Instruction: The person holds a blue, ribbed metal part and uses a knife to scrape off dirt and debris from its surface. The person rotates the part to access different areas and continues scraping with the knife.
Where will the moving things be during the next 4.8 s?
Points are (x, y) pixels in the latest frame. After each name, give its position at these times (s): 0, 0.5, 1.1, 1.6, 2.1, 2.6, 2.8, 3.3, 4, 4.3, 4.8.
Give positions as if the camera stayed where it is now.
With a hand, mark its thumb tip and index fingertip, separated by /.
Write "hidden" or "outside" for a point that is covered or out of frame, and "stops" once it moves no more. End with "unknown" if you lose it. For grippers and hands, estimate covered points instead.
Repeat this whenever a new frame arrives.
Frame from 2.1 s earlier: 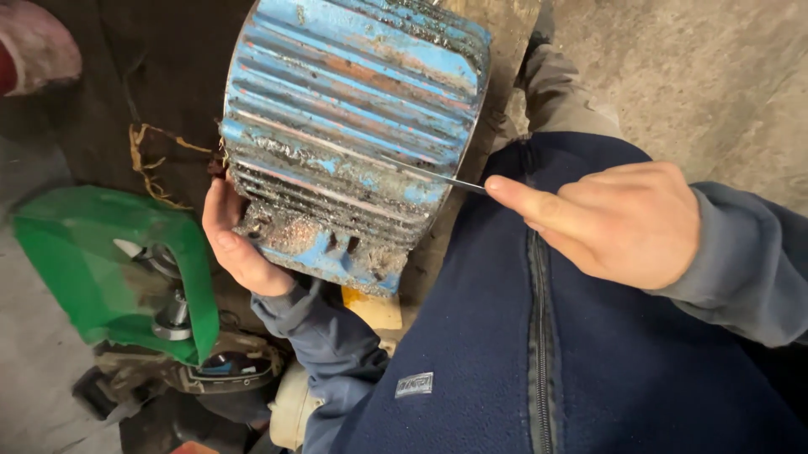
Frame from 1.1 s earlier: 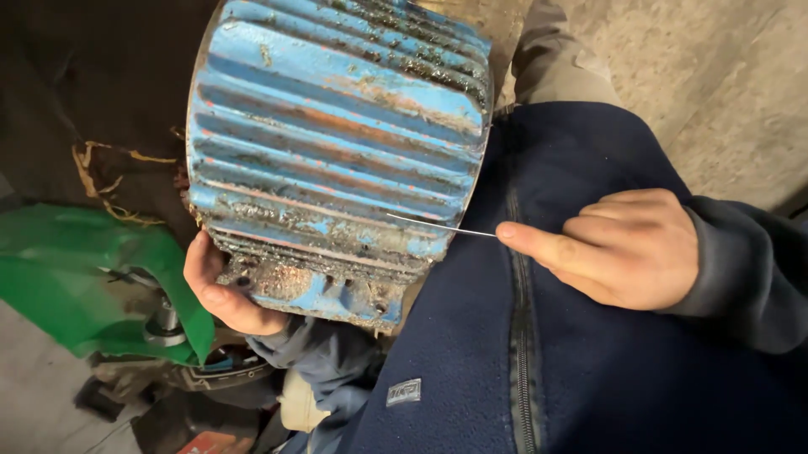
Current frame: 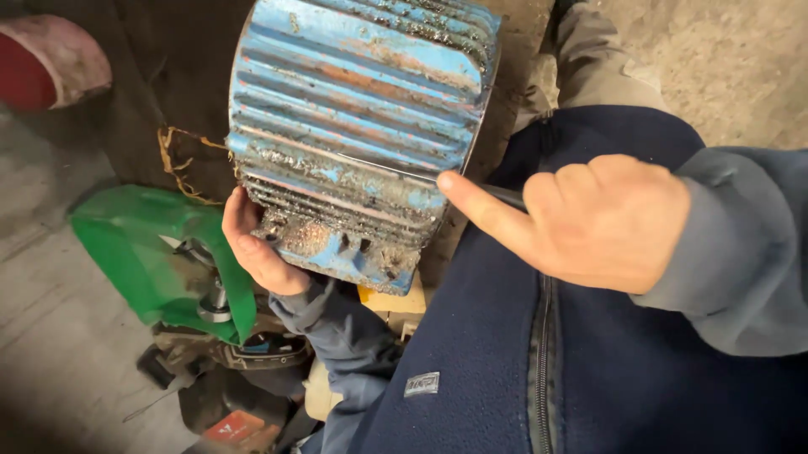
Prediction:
blue ribbed metal motor housing: (360, 132) (367, 132) (363, 131) (369, 132) (375, 132) (367, 142) (368, 146) (368, 164) (370, 165) (361, 162) (370, 159)
knife with dark handle: (442, 182) (469, 184) (424, 173) (436, 179) (406, 164) (485, 177) (474, 187) (464, 190) (461, 189) (400, 188) (502, 252)
left hand: (242, 241)/(235, 191) (244, 238)/(241, 190) (243, 240)/(238, 191) (248, 237)/(244, 191) (250, 238)/(248, 191) (250, 237)/(250, 190) (252, 237)/(251, 191) (255, 238)/(248, 199) (254, 238)/(254, 196) stops
right hand: (548, 206)/(450, 183) (556, 219)/(476, 184) (530, 205)/(431, 175) (545, 185)/(444, 184) (502, 190)/(409, 160) (553, 213)/(522, 153) (524, 237)/(493, 176) (514, 226)/(483, 180) (510, 219)/(481, 172) (483, 196)/(467, 176) (584, 288)/(556, 235)

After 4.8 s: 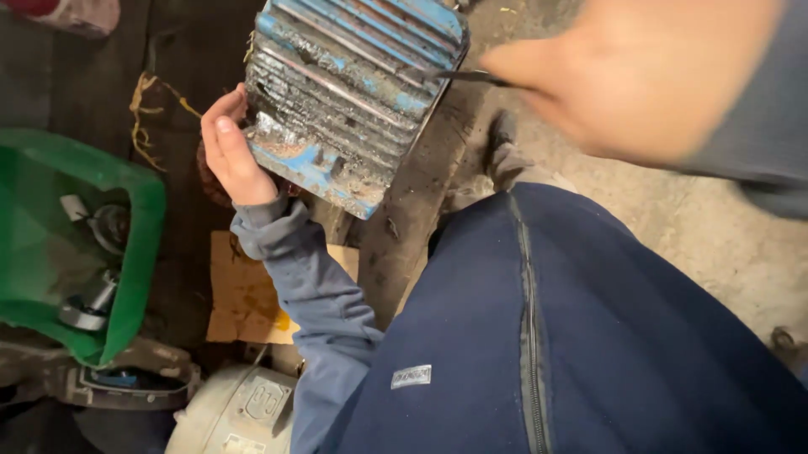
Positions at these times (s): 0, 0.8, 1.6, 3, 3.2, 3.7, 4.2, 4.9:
blue ribbed metal motor housing: (353, 91) (351, 62) stops
knife with dark handle: (473, 77) (687, 99) (520, 128) (490, 239) (510, 172) (605, 183) (547, 177) (567, 187)
left hand: (222, 122)/(235, 96) (327, 233)/(304, 211) (489, 200)/(485, 202) (508, 240)/(510, 233) (534, 182)/(532, 175) (629, 170)/(625, 164) (579, 174)/(572, 169) (597, 178)/(590, 172)
right hand: (534, 94)/(514, 68) (715, 118)/(682, 78) (558, 118)/(538, 89) outside outside outside outside outside

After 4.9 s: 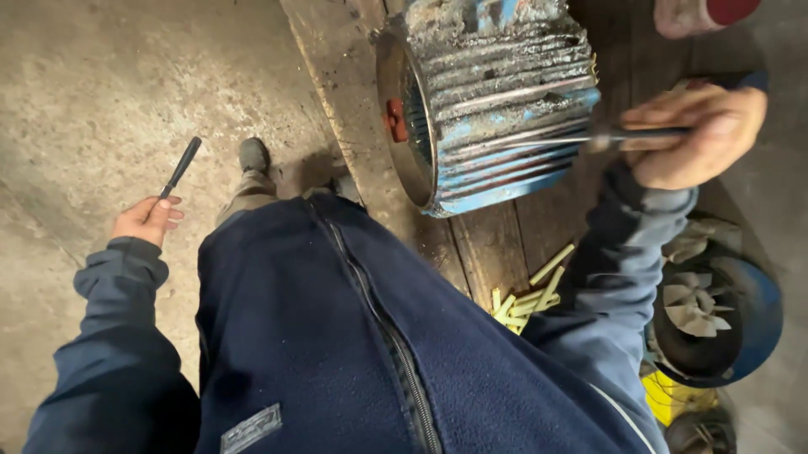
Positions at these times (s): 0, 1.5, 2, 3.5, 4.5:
knife with dark handle: (178, 172) (164, 183) (161, 175) (149, 187) (139, 203)
screwdriver with orange and black handle: (601, 136) (543, 153) (558, 167) (551, 149) (527, 148)
left hand: (166, 201)/(178, 200) (151, 212)/(162, 211) (143, 206)/(152, 202) (128, 221)/(136, 217) (120, 232)/(129, 229)
right hand: (731, 126)/(699, 112) (671, 162)/(662, 136) (627, 192)/(632, 161) (574, 172)/(555, 146) (566, 156)/(541, 133)

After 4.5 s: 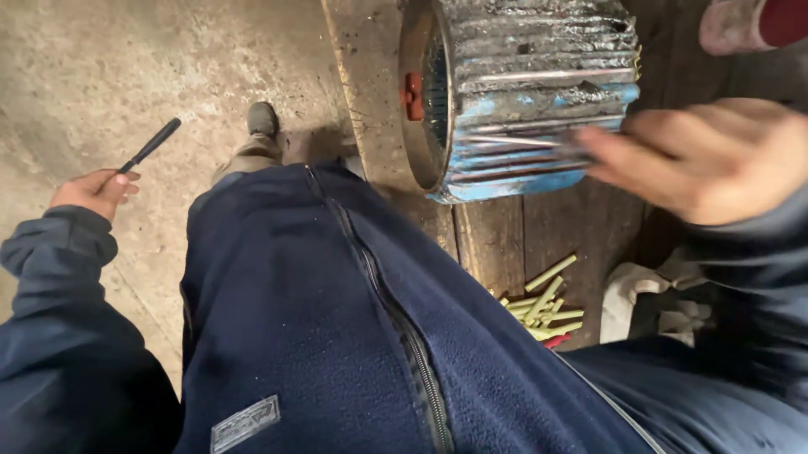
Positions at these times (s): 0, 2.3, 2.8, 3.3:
knife with dark handle: (148, 149) (152, 98) (157, 102) (185, 89)
left hand: (124, 175)/(134, 174) (119, 129)/(133, 133) (127, 131)/(133, 128) (144, 120)/(155, 118)

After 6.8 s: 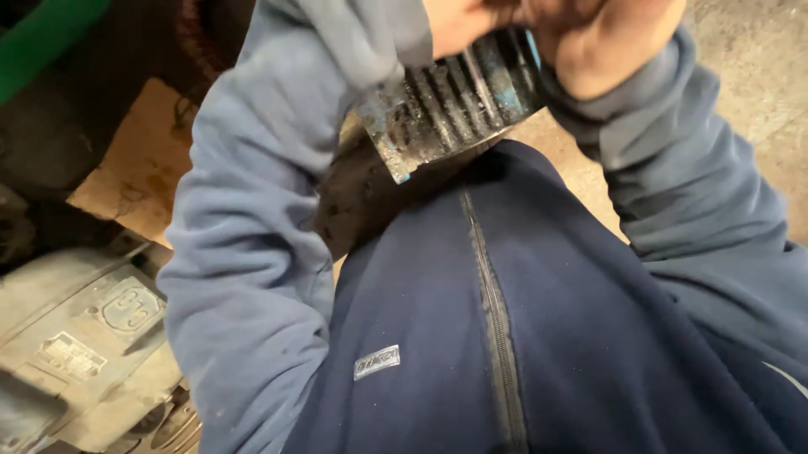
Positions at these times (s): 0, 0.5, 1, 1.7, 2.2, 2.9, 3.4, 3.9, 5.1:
knife with dark handle: hidden hidden hidden hidden (704, 161) outside outside outside outside
right hand: outside/(580, 24) outside/(559, 3) unknown

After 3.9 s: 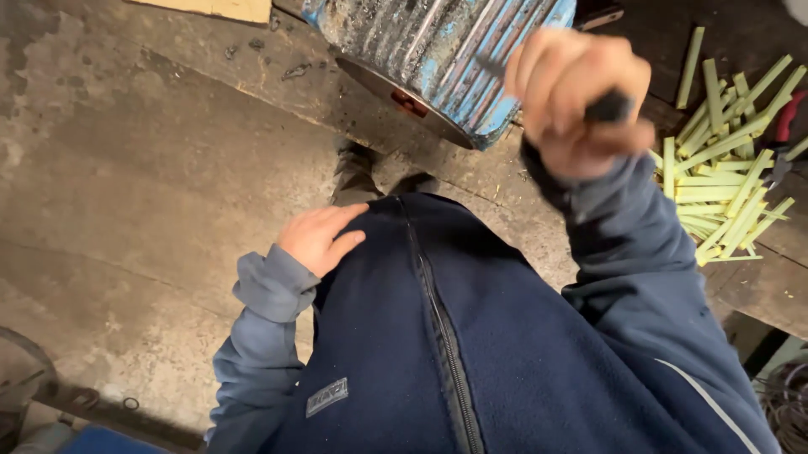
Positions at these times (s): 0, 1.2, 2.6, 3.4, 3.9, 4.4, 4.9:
blue ribbed metal motor housing: (436, 57) (436, 57) (436, 57) (436, 57) (436, 57) (436, 57) (450, 15)
knife with dark handle: (555, 86) (560, 140) (571, 15) (538, 110) outside (521, 182) (502, 173)
left hand: (363, 239)/(364, 206) (383, 213)/(386, 180) (354, 218)/(355, 185) outside outside outside outside
right hand: (613, 158)/(539, 142) (617, 166)/(534, 146) (738, 47)/(629, 53) (688, 164)/(597, 139) outside/(602, 4) (473, 167)/(523, 156) (470, 151)/(512, 142)

